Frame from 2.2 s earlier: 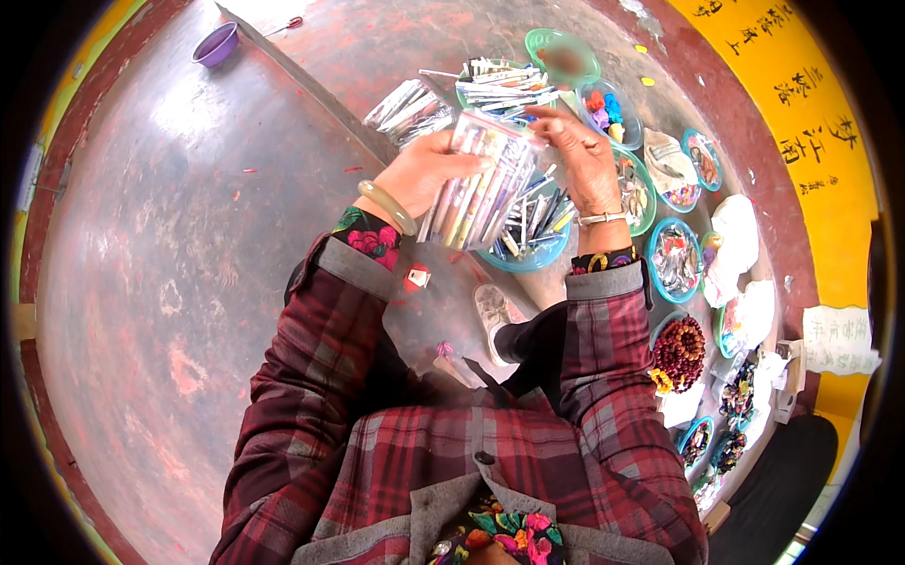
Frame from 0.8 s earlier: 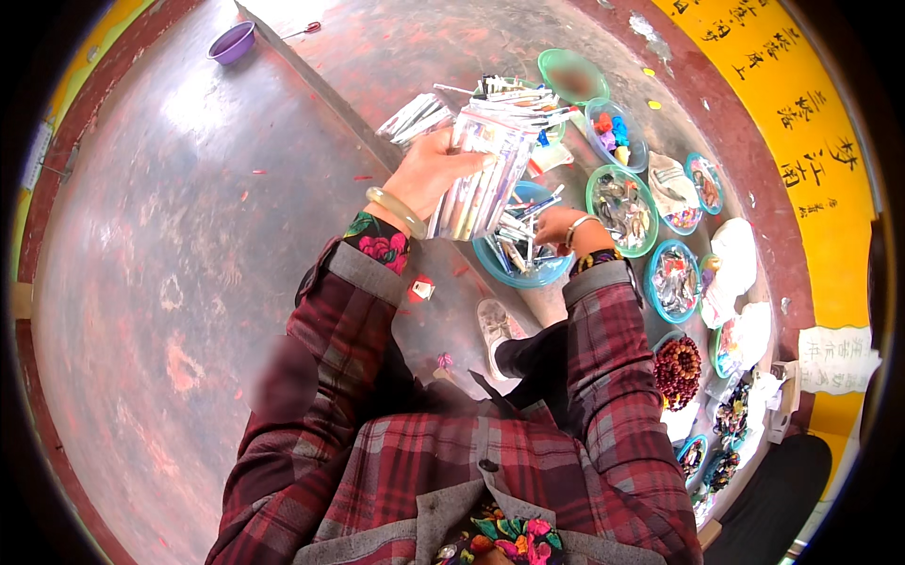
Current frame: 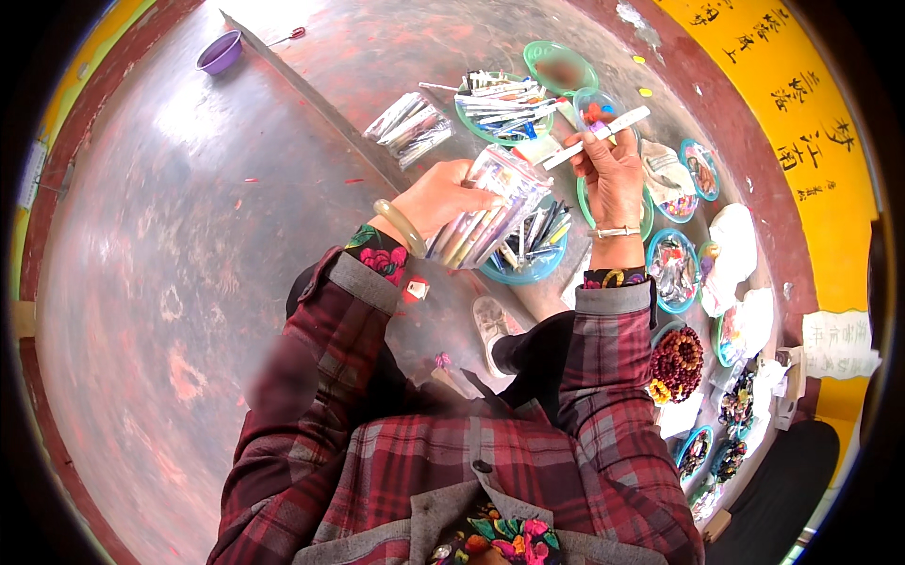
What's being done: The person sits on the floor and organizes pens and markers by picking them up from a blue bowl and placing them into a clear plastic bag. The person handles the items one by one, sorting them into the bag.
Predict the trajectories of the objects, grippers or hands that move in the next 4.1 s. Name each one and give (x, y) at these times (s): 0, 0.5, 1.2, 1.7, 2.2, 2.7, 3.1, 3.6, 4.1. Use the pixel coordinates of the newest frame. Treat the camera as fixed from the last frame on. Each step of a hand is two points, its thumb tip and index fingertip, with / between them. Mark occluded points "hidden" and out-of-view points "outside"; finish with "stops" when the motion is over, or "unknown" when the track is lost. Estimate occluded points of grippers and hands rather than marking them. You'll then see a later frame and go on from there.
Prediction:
white marker pen: (597, 137) (587, 132) (561, 147) (559, 150) (562, 149) (558, 157) (546, 159) (538, 167) (514, 185)
right hand: (588, 132)/(595, 112) (582, 126)/(578, 116) (562, 141)/(556, 143) (561, 145)/(552, 140) (561, 149)/(550, 140) (557, 162)/(545, 149) (545, 165)/(536, 153) (558, 141)/(553, 131) (537, 153)/(538, 147)

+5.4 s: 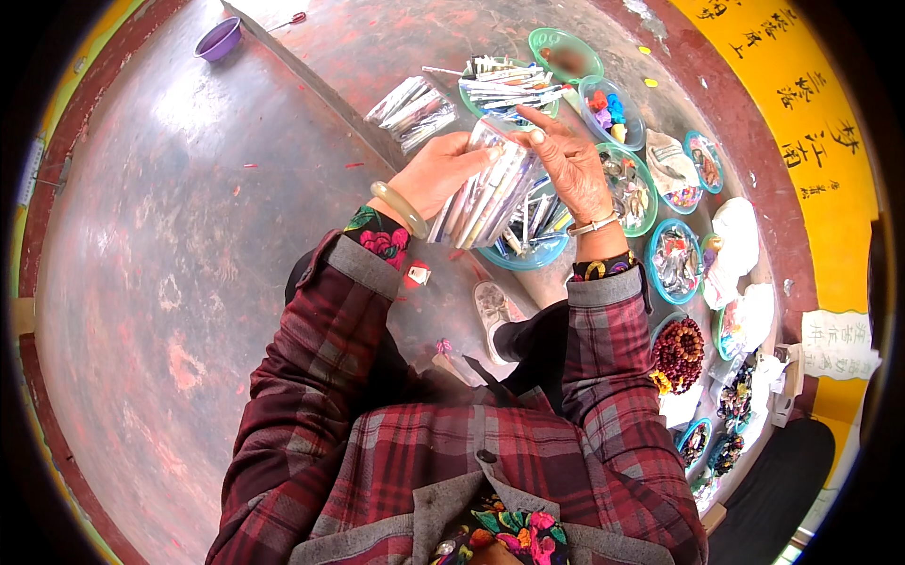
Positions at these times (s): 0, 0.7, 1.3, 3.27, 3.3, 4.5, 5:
clear zip bag of pens: (485, 185) (495, 144) (501, 143) (491, 151) (493, 153) (503, 187) (500, 193)
blue pen with clear cap: hidden hidden hidden (626, 124) (633, 124) (596, 128) (590, 136)
left hand: (491, 153)/(505, 150) (473, 131)/(486, 104) (492, 154)/(500, 121) (487, 148)/(496, 123) (490, 150)/(499, 125) (507, 183)/(517, 162) (503, 183)/(514, 170)
right hand: (531, 138)/(515, 133) (505, 177)/(498, 142) (504, 174)/(503, 133) (631, 118)/(613, 114) (637, 118)/(621, 112) (594, 126)/(624, 83) (586, 137)/(615, 88)

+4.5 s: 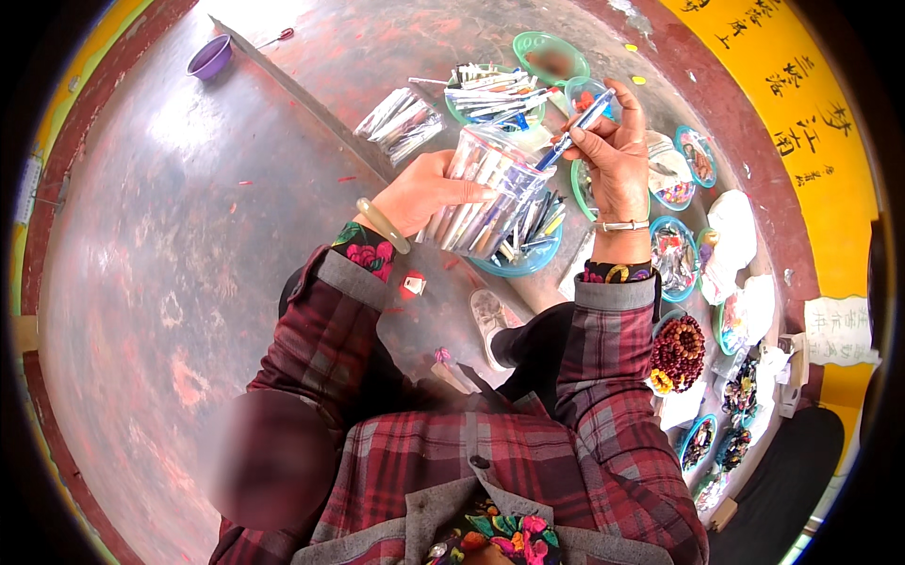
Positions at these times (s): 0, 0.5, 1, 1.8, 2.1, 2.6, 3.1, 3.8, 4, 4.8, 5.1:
blue pen with clear cap: (575, 130) (570, 138) (529, 163) (523, 178) (521, 180) (518, 187) (515, 192) hidden hidden hidden hidden
left hand: (488, 191)/(498, 169) (484, 192)/(497, 177) (485, 183)/(497, 167) (489, 186)/(498, 176) (486, 186)/(497, 173) (488, 188)/(497, 176) (487, 186)/(497, 175) (489, 181)/(499, 172) (481, 172)/(493, 163) (476, 166)/(486, 156) (475, 166)/(487, 155)
right hand: (573, 128)/(602, 82) (565, 139)/(592, 88) (557, 131)/(548, 113) (553, 132)/(553, 130) (551, 137)/(552, 134) (546, 146)/(547, 142) (535, 147)/(545, 150) (530, 144)/(542, 152) (547, 138)/(550, 130) (530, 148)/(535, 146) (530, 149)/(535, 144)

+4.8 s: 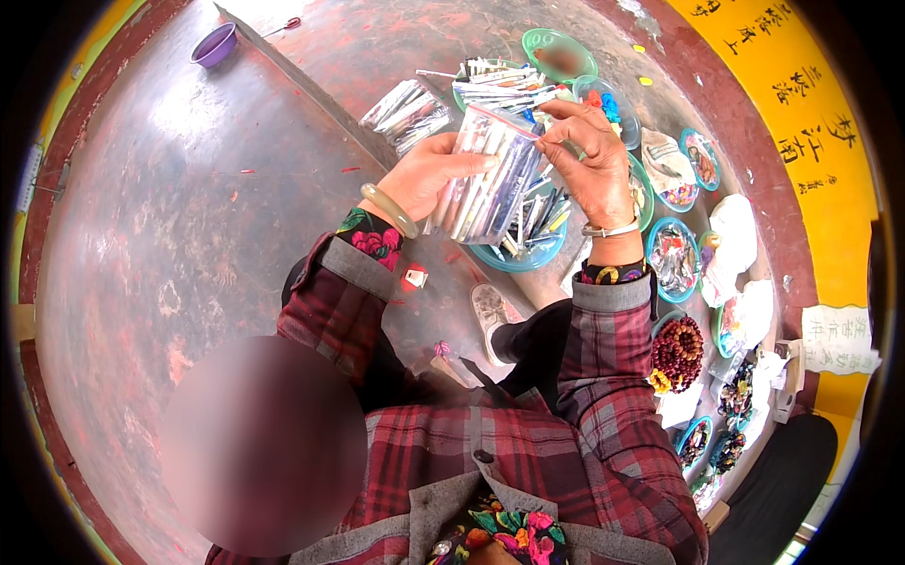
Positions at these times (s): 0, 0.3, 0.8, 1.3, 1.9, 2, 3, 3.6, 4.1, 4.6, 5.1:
clear zip bag of pens: (486, 177) (487, 177) (487, 175) (487, 175) (471, 149) (464, 143) (462, 147) (485, 159) (496, 184) (500, 208) (498, 207)
blue pen with clear cap: hidden hidden hidden hidden hidden hidden hidden (554, 124) (522, 122) (536, 145) (594, 142)
left hand: (488, 159)/(498, 150) (488, 159)/(498, 148) (496, 168)/(502, 146) (502, 169)/(504, 142) (479, 145)/(483, 118) (470, 138)/(471, 112) (473, 137)/(479, 117) (484, 154)/(493, 128) (498, 184)/(508, 161) (511, 208)/(522, 181) (512, 205)/(522, 177)
right hand: (543, 144)/(548, 141) (543, 144)/(548, 140) (538, 142)/(544, 141) (535, 145)/(544, 146) (577, 125)/(574, 115) (573, 140)/(572, 135) (535, 174)/(539, 177) (569, 133)/(566, 127) (532, 177)/(523, 144) (534, 154)/(526, 150) (617, 125)/(641, 107)

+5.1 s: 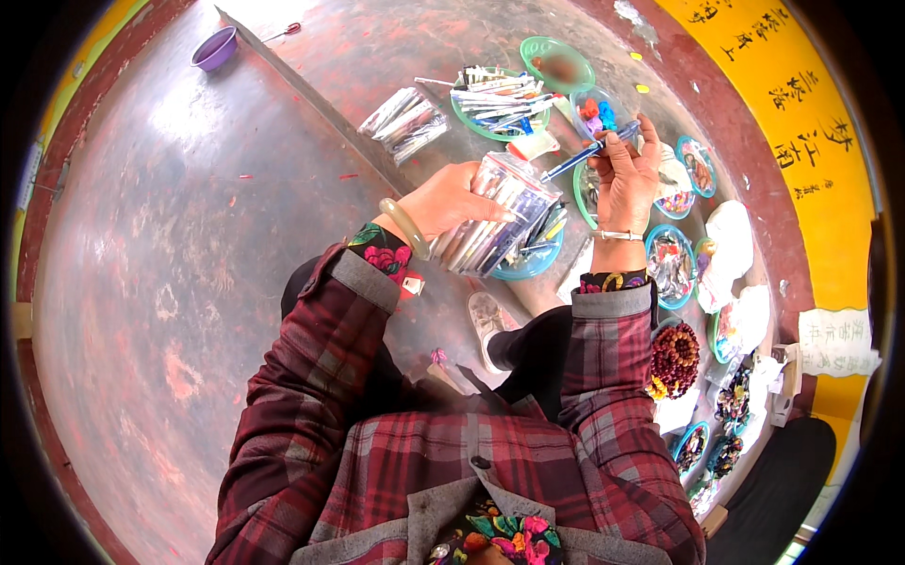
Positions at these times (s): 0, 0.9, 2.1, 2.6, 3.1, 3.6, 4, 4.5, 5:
clear zip bag of pens: (495, 216) (492, 223) (493, 211) (489, 202) (477, 163) (479, 149) (482, 154) (478, 155) (461, 152)
left hand: (508, 214)/(518, 186) (504, 216)/(514, 195) (506, 189)/(518, 170) (497, 174)/(507, 158) (474, 147)/(475, 120) (484, 160)/(481, 119) (482, 162)/(482, 129) (480, 157)/(485, 130) (464, 139)/(467, 110)
right hand: (613, 135)/(637, 116) (585, 139)/(608, 109) (546, 144)/(525, 149) (537, 149)/(525, 134) (485, 199)/(479, 163) (487, 189)/(484, 159) (495, 183)/(491, 155) (498, 184)/(490, 160) (545, 225)/(543, 221)

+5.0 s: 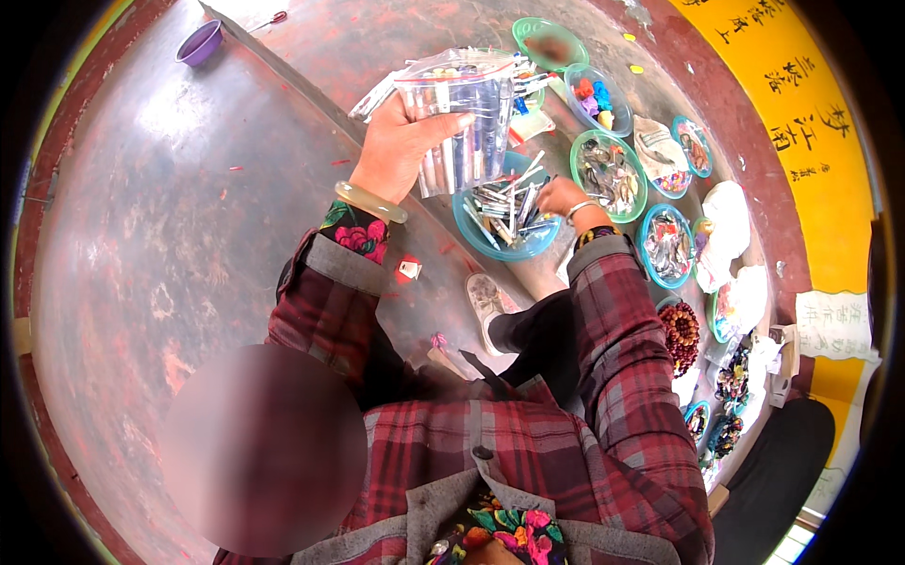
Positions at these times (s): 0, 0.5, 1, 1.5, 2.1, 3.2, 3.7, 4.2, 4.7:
clear zip bag of pens: (460, 130) (457, 130) (462, 132) (479, 161) (491, 194) (505, 224) stops
dark blue pen: hidden hidden (549, 166) (588, 127) (567, 129) (561, 145) (559, 152) (561, 154) (546, 161)
left hand: (463, 116)/(464, 88) (464, 117)/(466, 90) (466, 120)/(468, 96) (487, 151)/(492, 124) (501, 192)/(507, 165) (516, 191)/(528, 186) (515, 168)/(528, 176) (508, 166)/(519, 172) (514, 169)/(526, 175)
right hand: (543, 204)/(541, 201) (542, 225)/(543, 217) (583, 160)/(580, 158) (646, 125)/(641, 120) (624, 115)/(620, 107) (599, 111)/(587, 106) (596, 110)/(587, 107) (606, 121)/(597, 115) (578, 124)/(573, 125)

